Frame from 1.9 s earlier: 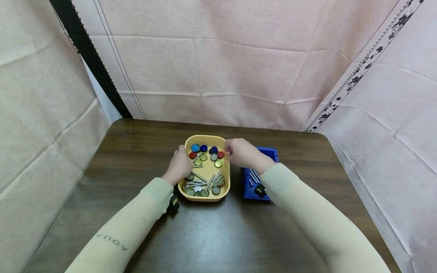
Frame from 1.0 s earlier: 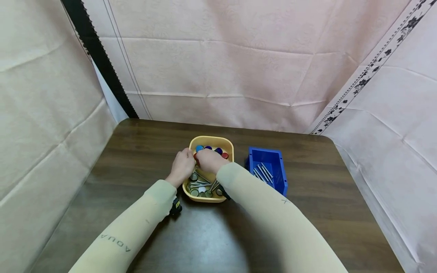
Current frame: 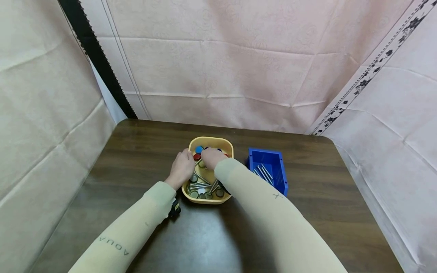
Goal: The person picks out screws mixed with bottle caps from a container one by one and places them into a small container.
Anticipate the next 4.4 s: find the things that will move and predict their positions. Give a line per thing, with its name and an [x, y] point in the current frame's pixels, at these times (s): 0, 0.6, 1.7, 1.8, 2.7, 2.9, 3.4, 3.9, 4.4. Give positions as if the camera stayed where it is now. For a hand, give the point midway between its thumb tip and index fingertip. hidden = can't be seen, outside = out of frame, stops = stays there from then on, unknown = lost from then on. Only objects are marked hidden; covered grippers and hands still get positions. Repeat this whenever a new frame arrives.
long silver screw: hidden hidden hidden hidden hidden hidden [224, 154] [247, 150] [263, 158]
right hand: [204, 165] [206, 163] [208, 162] [208, 162] [210, 164] [213, 161] [225, 154] [248, 153] [263, 160]

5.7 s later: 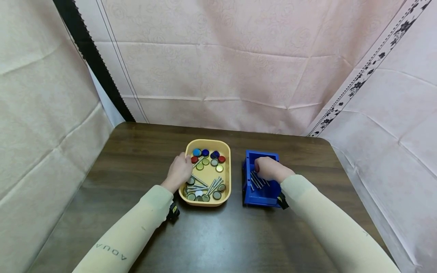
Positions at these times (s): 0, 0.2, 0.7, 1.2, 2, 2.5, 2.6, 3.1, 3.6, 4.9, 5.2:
right hand: [257, 173] [257, 173] [258, 172] [255, 167] [209, 153] [198, 160] [197, 160] [195, 159] [197, 159] [197, 162] [198, 163]

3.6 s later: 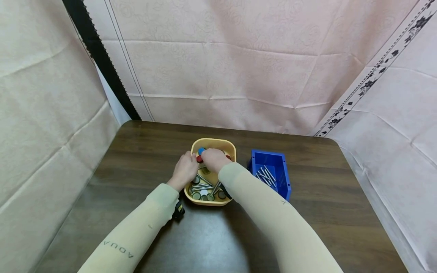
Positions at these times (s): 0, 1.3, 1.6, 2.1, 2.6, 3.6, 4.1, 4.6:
long silver screw: [203, 168] [203, 167] [203, 167] [203, 167] [203, 166] [209, 158] stops
right hand: [202, 158] [202, 161] [204, 162] [205, 162] [206, 162] [213, 160] stops

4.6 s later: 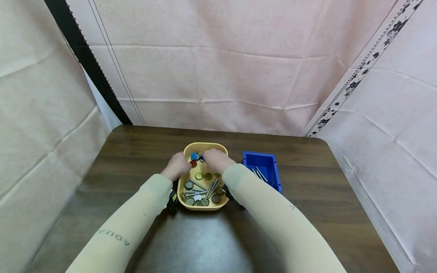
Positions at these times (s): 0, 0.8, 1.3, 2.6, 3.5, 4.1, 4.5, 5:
long silver screw: [201, 159] [203, 158] [211, 154] [257, 168] hidden hidden hidden hidden
right hand: [205, 164] [206, 165] [212, 158] [262, 173] [255, 180] [253, 171] [237, 157] [210, 170]

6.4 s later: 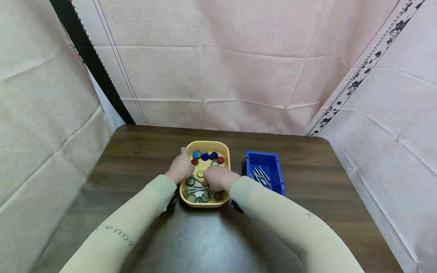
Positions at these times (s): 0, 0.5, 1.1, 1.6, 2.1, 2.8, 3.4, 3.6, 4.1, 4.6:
long silver screw: hidden hidden hidden hidden hidden [214, 179] [246, 158] [257, 156] [258, 163] [257, 169]

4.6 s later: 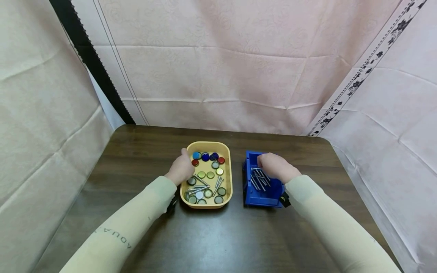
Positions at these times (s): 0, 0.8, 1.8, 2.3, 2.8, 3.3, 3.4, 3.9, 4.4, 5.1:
right hand: [260, 167] [258, 164] [212, 176] [210, 181] [209, 180] [210, 177] [210, 177] [208, 172] stops

